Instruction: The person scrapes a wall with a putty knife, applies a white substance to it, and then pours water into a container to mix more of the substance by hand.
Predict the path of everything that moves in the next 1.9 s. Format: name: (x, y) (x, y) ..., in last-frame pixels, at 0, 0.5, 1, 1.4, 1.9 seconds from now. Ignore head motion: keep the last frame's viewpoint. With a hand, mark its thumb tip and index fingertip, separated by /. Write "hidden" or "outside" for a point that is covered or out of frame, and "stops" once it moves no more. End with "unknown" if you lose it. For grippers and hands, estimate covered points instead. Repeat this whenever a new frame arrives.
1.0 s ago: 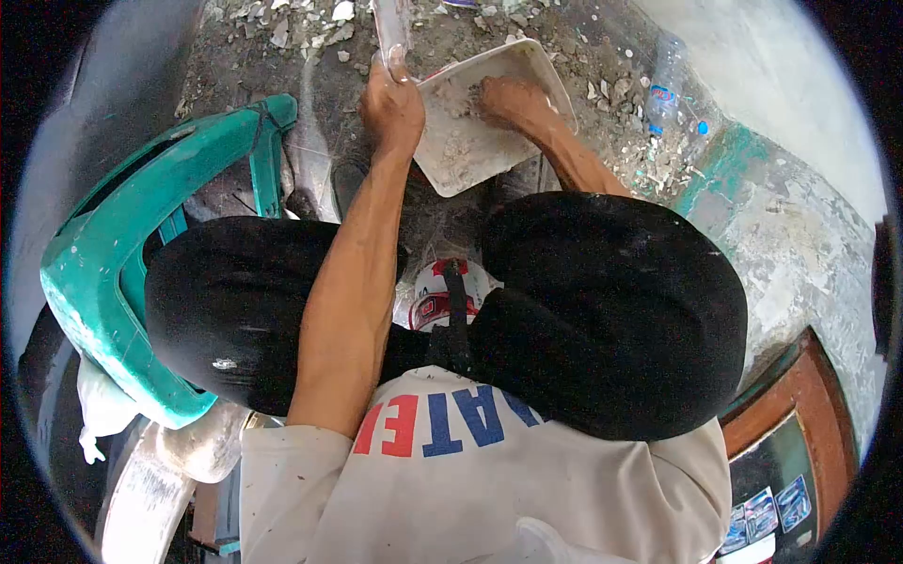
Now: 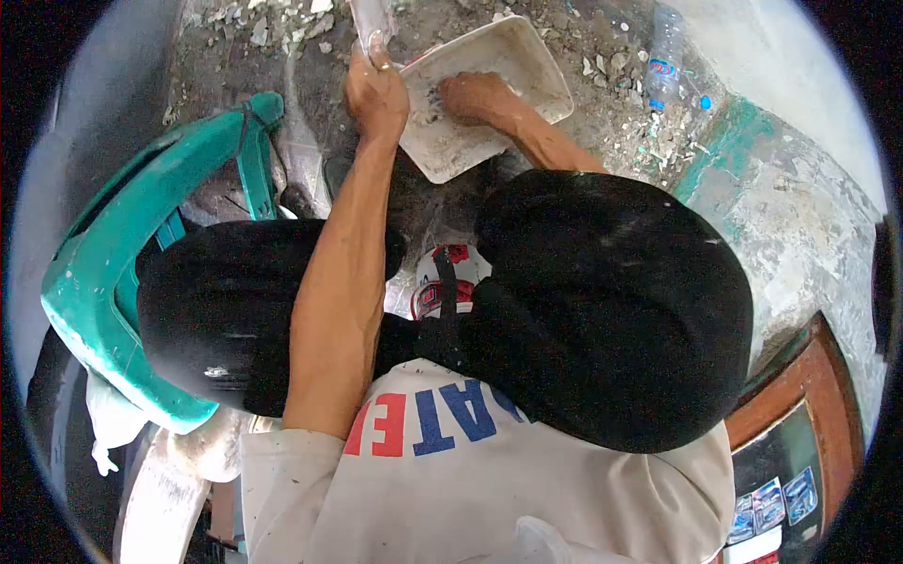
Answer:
flat metal plastering trowel: (372, 18) (372, 11) outside (368, 1) (371, 11)
right hand: (451, 103)/(454, 95) (454, 92)/(455, 84) (447, 96)/(444, 88) (478, 92)/(481, 86) (462, 99)/(463, 94)

